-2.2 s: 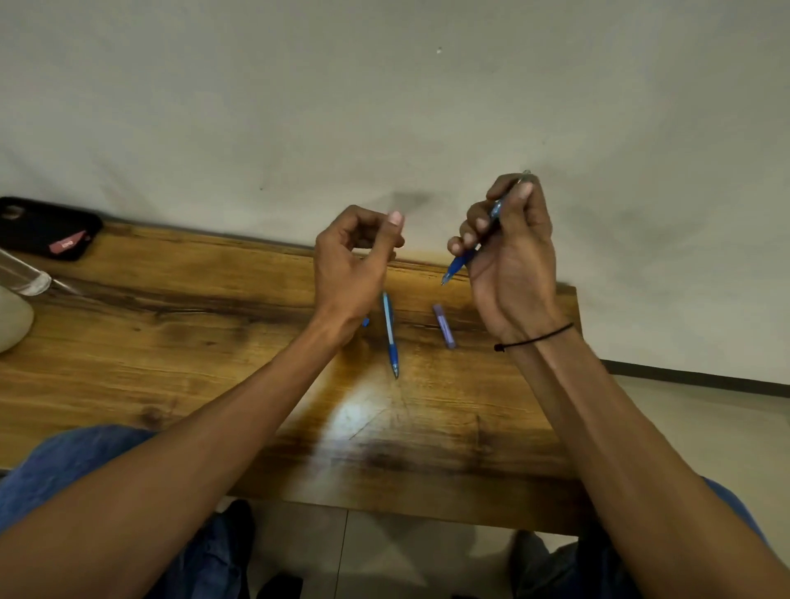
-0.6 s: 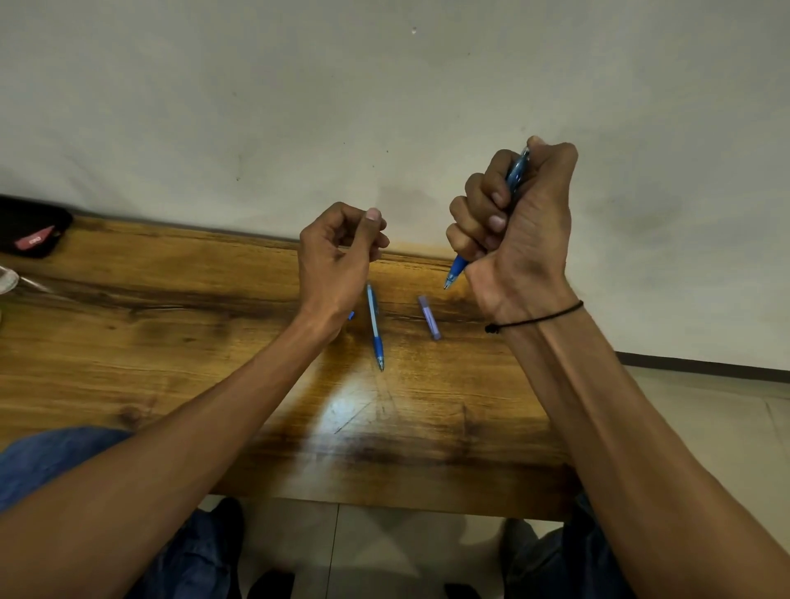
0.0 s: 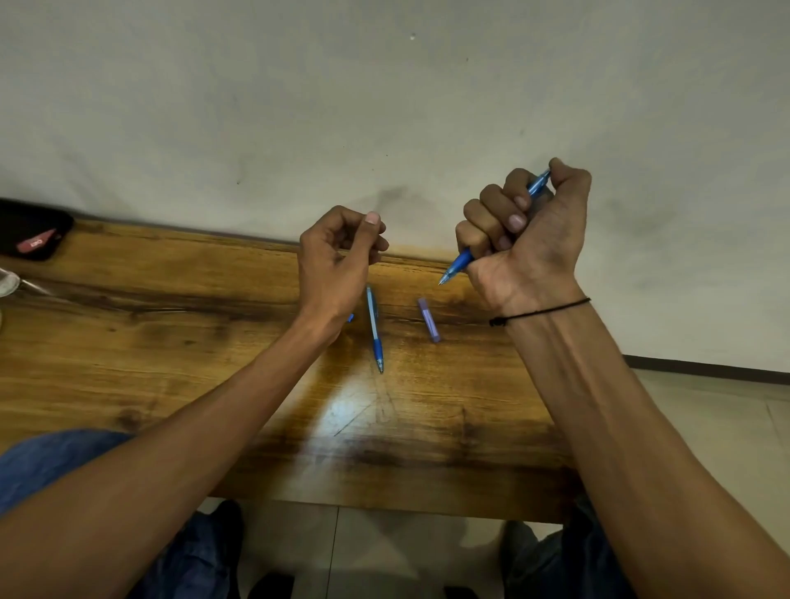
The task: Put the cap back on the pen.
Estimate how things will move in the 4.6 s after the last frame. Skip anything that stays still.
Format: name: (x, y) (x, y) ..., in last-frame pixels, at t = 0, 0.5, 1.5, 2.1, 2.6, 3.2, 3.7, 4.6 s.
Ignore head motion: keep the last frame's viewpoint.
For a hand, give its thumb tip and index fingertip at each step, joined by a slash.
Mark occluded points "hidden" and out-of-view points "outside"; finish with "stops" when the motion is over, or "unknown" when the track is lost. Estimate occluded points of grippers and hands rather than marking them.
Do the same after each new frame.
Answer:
blue mechanical pencil: (496, 226) (493, 229) (509, 227) (529, 214) (554, 195) (565, 182) (565, 181) (497, 198)
left hand: (370, 216)/(377, 230) (370, 219)/(377, 230) (384, 226)/(393, 234) (385, 223)/(393, 231) (386, 210)/(394, 221) stops
right hand: (541, 167)/(525, 210) (534, 169)/(522, 211) (553, 175)/(537, 212) (584, 166)/(566, 201) (611, 146)/(592, 180) (627, 130)/(609, 165) (626, 128)/(605, 162) (501, 158)/(479, 158)

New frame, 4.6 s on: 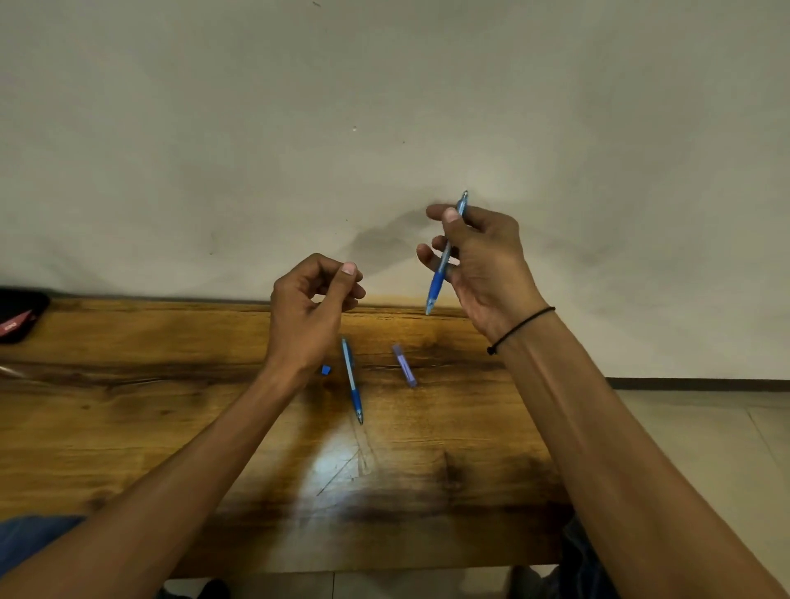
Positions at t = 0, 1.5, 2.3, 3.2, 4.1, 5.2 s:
blue mechanical pencil: (446, 253) hidden (401, 392) stops
blue mechanical pencil: (352, 380) (352, 380) (338, 326) hidden (350, 368) (354, 384)
left hand: (345, 267)/(356, 275) (338, 279)/(348, 290) (342, 301)/(354, 301) (370, 298)/(375, 330) (361, 343)/(357, 346) (369, 369)/(354, 331)
right hand: (447, 216)/(428, 217) (374, 329)/(391, 334) (342, 350)/(350, 353) (377, 294)/(374, 303) (382, 357)/(377, 360) (395, 349)/(402, 342)

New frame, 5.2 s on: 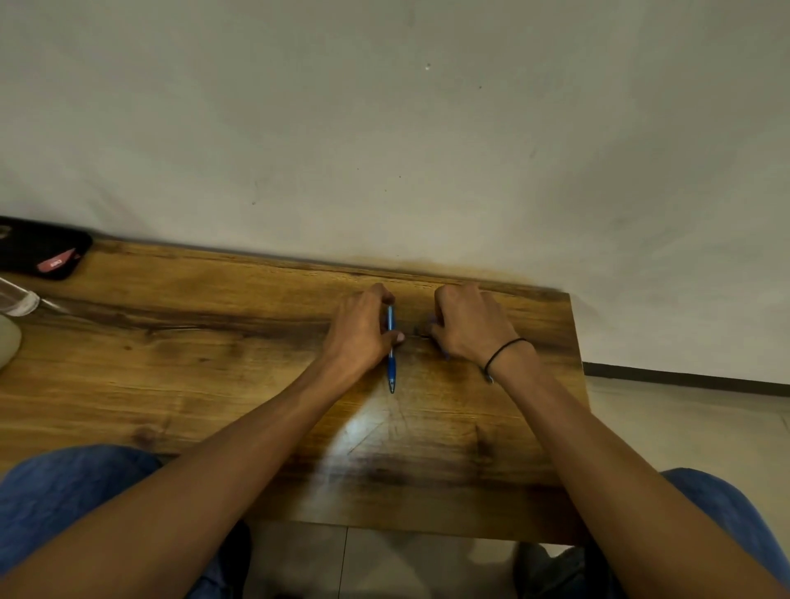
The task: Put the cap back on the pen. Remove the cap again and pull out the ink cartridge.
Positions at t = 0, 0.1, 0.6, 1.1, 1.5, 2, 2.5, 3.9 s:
purple lead refill tube: hidden hidden hidden (418, 269) (393, 265) (396, 269) (394, 268) (383, 272)
left hand: (405, 336)/(391, 296) (406, 336)/(391, 297) (406, 309)/(387, 287) (309, 239)/(379, 247) (289, 239)/(384, 225) (292, 239)/(387, 225) (287, 234)/(384, 220) (280, 232)/(380, 213)
right hand: (433, 319)/(441, 312) (434, 323)/(441, 313) (435, 306)/(450, 306) (419, 278)/(423, 268) (398, 274)/(392, 259) (402, 270)/(388, 253) (407, 273)/(382, 240) (405, 272)/(390, 269)

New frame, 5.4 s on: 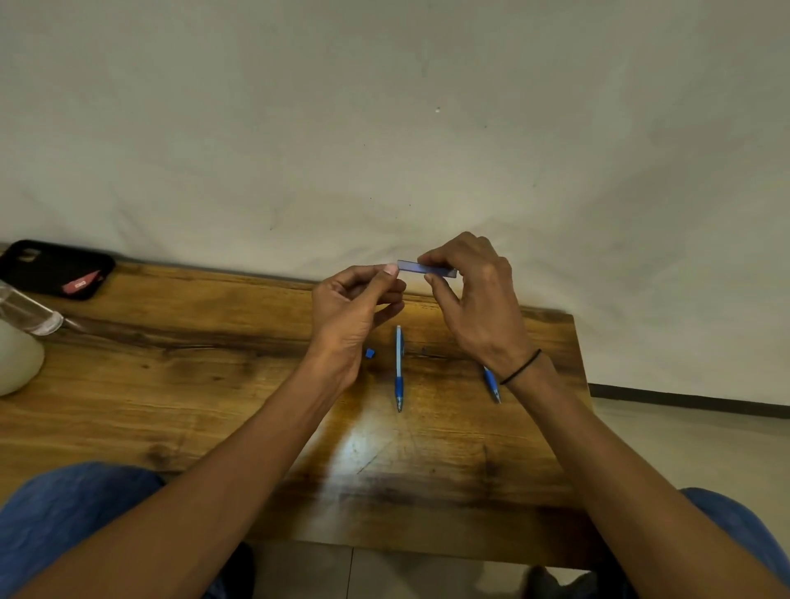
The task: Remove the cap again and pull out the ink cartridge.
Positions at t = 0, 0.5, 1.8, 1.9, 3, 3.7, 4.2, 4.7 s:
purple lead refill tube: (427, 269) (426, 270) (438, 271) (427, 277) (349, 295) (340, 290) (348, 291) (365, 295)
small blue tube cap: (370, 353) (370, 353) (370, 353) (370, 353) (370, 353) hidden hidden (375, 280)
thin pencil lead: hidden hidden (386, 255) (387, 259) (370, 254) (362, 247) (371, 250) (380, 260)
left hand: (391, 271)/(393, 271) (389, 272)/(389, 273) (367, 265)/(366, 269) (369, 271)/(368, 272) (355, 276)/(354, 273) (348, 272)/(346, 270) (355, 271)/(353, 270) (365, 272)/(367, 272)
right hand: (433, 275)/(424, 265) (432, 275)/(425, 266) (432, 281)/(444, 271) (421, 286)/(433, 276) (391, 326)/(382, 317) (369, 369)/(357, 362) (387, 321)/(382, 315) (377, 286)/(388, 284)

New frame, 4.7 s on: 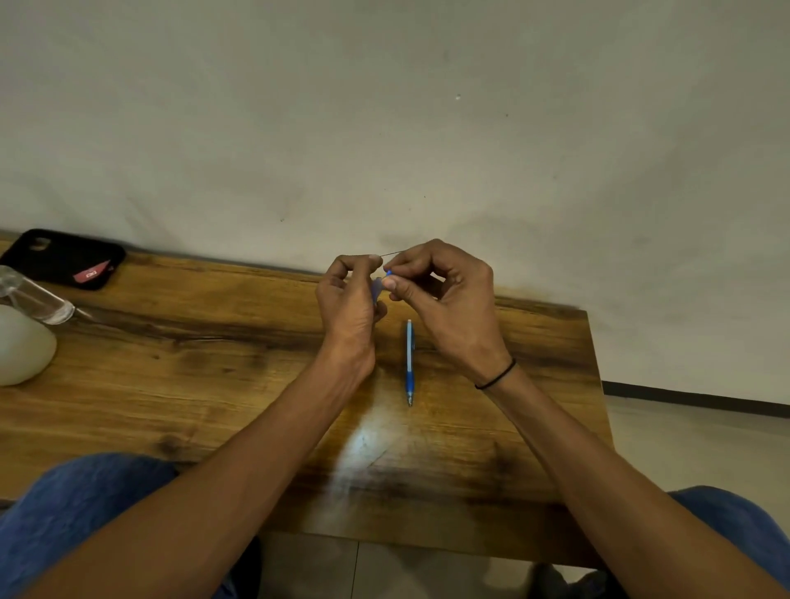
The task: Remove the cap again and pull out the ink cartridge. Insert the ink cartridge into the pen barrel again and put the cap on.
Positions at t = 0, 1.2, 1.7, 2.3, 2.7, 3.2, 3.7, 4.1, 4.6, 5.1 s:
purple lead refill tube: (377, 289) (388, 302) (389, 301) (385, 306) (384, 297) (400, 302) (433, 312) (443, 333) (457, 333) (458, 348)
small blue tube cap: (389, 274) (395, 293) (395, 293) (390, 295) (388, 282) (406, 279) (433, 294) (443, 310) (456, 323) (450, 327)
thin pencil lead: (393, 253) (399, 263) (401, 264) (400, 259) (404, 248) (390, 244) (392, 246) (395, 248) (405, 250) (416, 258)
left hand: (377, 266)/(380, 266) (388, 265)/(390, 271) (388, 267)/(393, 272) (385, 265)/(389, 270) (385, 261)/(388, 262) (369, 263)/(373, 257) (373, 262)/(375, 260) (376, 263)/(377, 261) (383, 264)/(385, 263) (395, 272)/(395, 271)
right hand: (391, 281)/(401, 279) (403, 295)/(406, 288) (402, 298)/(409, 288) (391, 305)/(398, 290) (386, 291)/(393, 281) (409, 284)/(409, 277) (433, 296)/(432, 289) (446, 311)/(441, 302) (460, 325)/(454, 319) (429, 295)/(431, 283)

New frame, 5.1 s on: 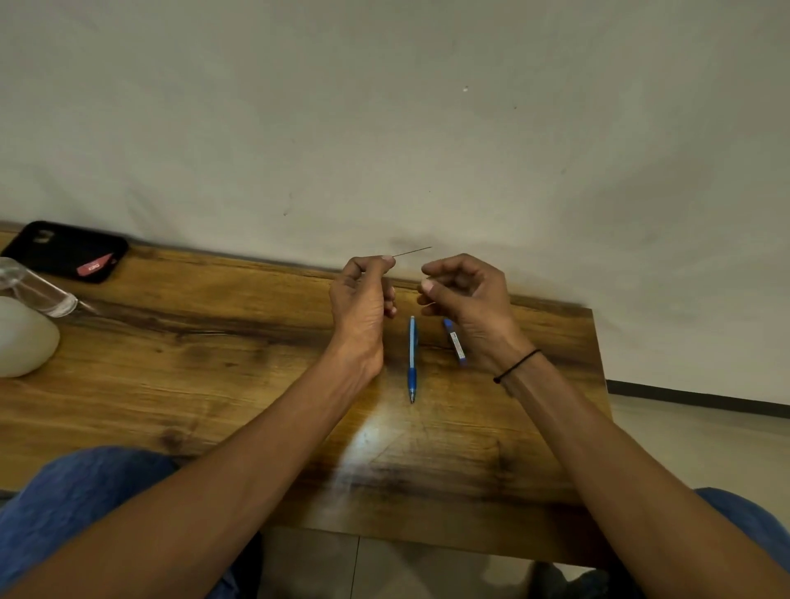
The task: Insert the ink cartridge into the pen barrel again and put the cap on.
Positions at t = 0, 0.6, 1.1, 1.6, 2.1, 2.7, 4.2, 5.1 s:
blue mechanical pencil: (412, 359) (412, 359) (408, 356) (421, 290) (421, 294) (420, 294) (420, 292) (425, 299)
thin pencil lead: (412, 251) (426, 264) (425, 268) hidden hidden hidden hidden hidden
left hand: (391, 265)/(391, 264) (412, 273)/(421, 283) (419, 339)/(394, 337) (423, 299)/(420, 286) (421, 299)/(419, 286) (421, 299)/(419, 284) (423, 296)/(420, 288) (425, 302)/(422, 289)
right hand: (425, 289)/(428, 276) (433, 265)/(437, 262) (433, 266)/(437, 266) (443, 248)/(450, 252) (438, 256)/(444, 257) (433, 266)/(437, 265) (437, 305)/(439, 302) (443, 276)/(437, 272)

